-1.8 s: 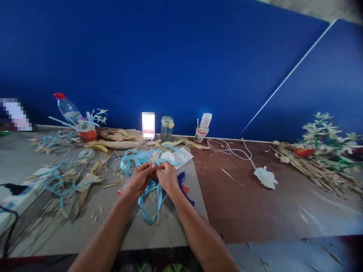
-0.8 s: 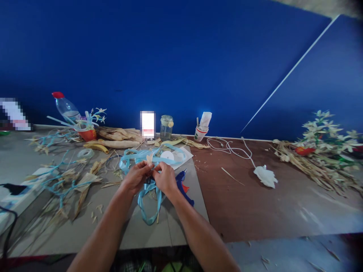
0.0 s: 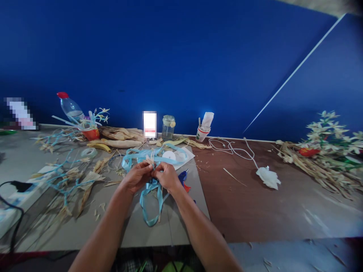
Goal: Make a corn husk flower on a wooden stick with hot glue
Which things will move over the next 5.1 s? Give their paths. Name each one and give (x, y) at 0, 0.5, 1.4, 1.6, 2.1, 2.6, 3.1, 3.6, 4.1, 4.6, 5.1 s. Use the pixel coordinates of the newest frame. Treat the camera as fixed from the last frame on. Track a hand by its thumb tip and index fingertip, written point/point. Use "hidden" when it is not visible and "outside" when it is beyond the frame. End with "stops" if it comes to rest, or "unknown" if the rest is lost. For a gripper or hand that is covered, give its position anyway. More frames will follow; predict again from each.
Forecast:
corn husk flower on wooden stick: (152, 162) (152, 162) (151, 163) (152, 164) (157, 167) (159, 169) stops
blue hot glue gun: (183, 179) (183, 179) (183, 179) (183, 179) (182, 181) (181, 183) (179, 184) (181, 186) (199, 177) (206, 177) (179, 194)
left hand: (155, 166)/(153, 166) (156, 167)/(155, 167) (157, 169)/(154, 168) (158, 169)/(155, 168) (158, 169)/(157, 168) (160, 171)/(157, 169) stops
right hand: (154, 172)/(156, 173) (155, 172)/(155, 173) (153, 174)/(156, 175) (156, 169)/(159, 175) (164, 172)/(162, 173) (171, 174)/(167, 171) (182, 187)/(183, 178) (184, 193)/(185, 177) (198, 180)/(201, 167) (206, 177)/(196, 174) (182, 199)/(178, 184)

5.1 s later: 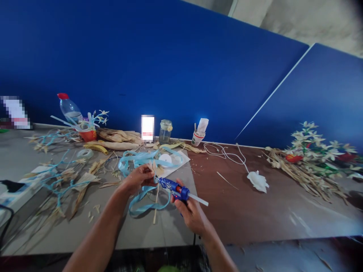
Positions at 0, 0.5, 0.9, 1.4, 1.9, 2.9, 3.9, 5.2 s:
blue hot glue gun: (175, 189) (170, 189) (169, 192) (168, 192) (167, 193) (165, 194) stops
right hand: (177, 200)/(173, 185) (173, 201)/(175, 179) (172, 204)/(175, 180) (171, 204)/(174, 182) (171, 206)/(172, 184) (168, 207)/(168, 186) stops

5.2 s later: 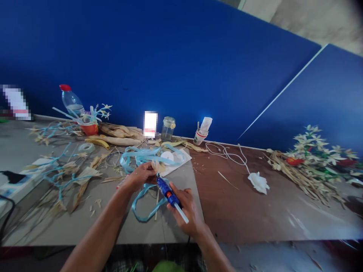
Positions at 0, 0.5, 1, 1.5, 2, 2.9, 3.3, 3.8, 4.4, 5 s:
blue hot glue gun: (167, 192) (168, 192) (182, 181) (183, 177) (190, 177) stops
long light blue ribbon: (147, 187) (147, 186) (148, 186) (147, 186) (147, 185) (150, 184) (152, 184) (152, 184) (155, 185) (156, 184)
right hand: (171, 206)/(171, 183) (170, 205)/(171, 183) (180, 189)/(190, 167) (186, 185)/(190, 168) (166, 170)/(164, 168) (159, 176)/(161, 178) (158, 180)/(161, 181) (161, 180)/(159, 179) (162, 180)/(165, 179) (163, 181)/(165, 180)

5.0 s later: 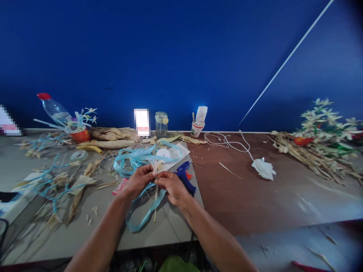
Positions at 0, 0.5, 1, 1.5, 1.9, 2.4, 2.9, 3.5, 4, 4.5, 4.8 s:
long light blue ribbon: (149, 187) (158, 194) (151, 185) (159, 193) (158, 195) (159, 194) stops
left hand: (157, 173)/(158, 173) (150, 180)/(155, 175) (158, 173)/(154, 175) (161, 174)/(162, 174) (161, 173)/(158, 175) (158, 168)/(153, 178) (158, 173)/(160, 171) (162, 174)/(157, 174) (159, 173)/(159, 174) (160, 172)/(156, 174) (159, 175)/(160, 172)
right hand: (156, 182)/(159, 182) (154, 187)/(157, 183) (158, 180)/(160, 180) (164, 176)/(162, 177) (161, 177)/(159, 177) (161, 176)/(162, 176) (158, 180)/(160, 177) (159, 179)/(158, 178) (161, 177)/(161, 178) (161, 179)/(160, 180) (160, 180)/(161, 180)

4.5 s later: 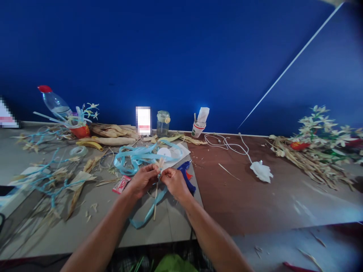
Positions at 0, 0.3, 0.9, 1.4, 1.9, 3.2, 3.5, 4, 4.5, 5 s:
long light blue ribbon: (162, 193) (162, 193) (149, 186) (148, 186) (148, 186) (152, 185) (160, 197) (150, 187) stops
right hand: (162, 177)/(161, 179) (161, 179)/(162, 178) (162, 171)/(160, 174) (166, 169)/(167, 170) (165, 170)/(166, 170) (159, 177)/(157, 178) (162, 174)/(160, 176) (163, 171)/(164, 173) (163, 172)/(163, 173) (159, 178)/(162, 179)

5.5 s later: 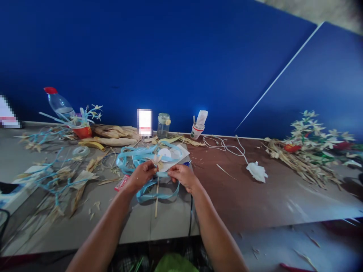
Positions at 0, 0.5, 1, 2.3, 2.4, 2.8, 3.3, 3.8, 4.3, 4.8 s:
blue hot glue gun: (187, 165) (187, 165) (182, 176) (171, 188) (170, 188) (167, 191) (166, 191) (165, 193) (184, 183) (186, 177)
right hand: (167, 173)/(169, 174) (196, 176)/(195, 183) (182, 182)/(188, 169) (174, 192)/(171, 194) (174, 192)/(171, 195) (171, 196)/(171, 196) (170, 197)/(171, 196) (170, 198)/(172, 200) (185, 190)/(187, 183) (191, 175)/(192, 170)

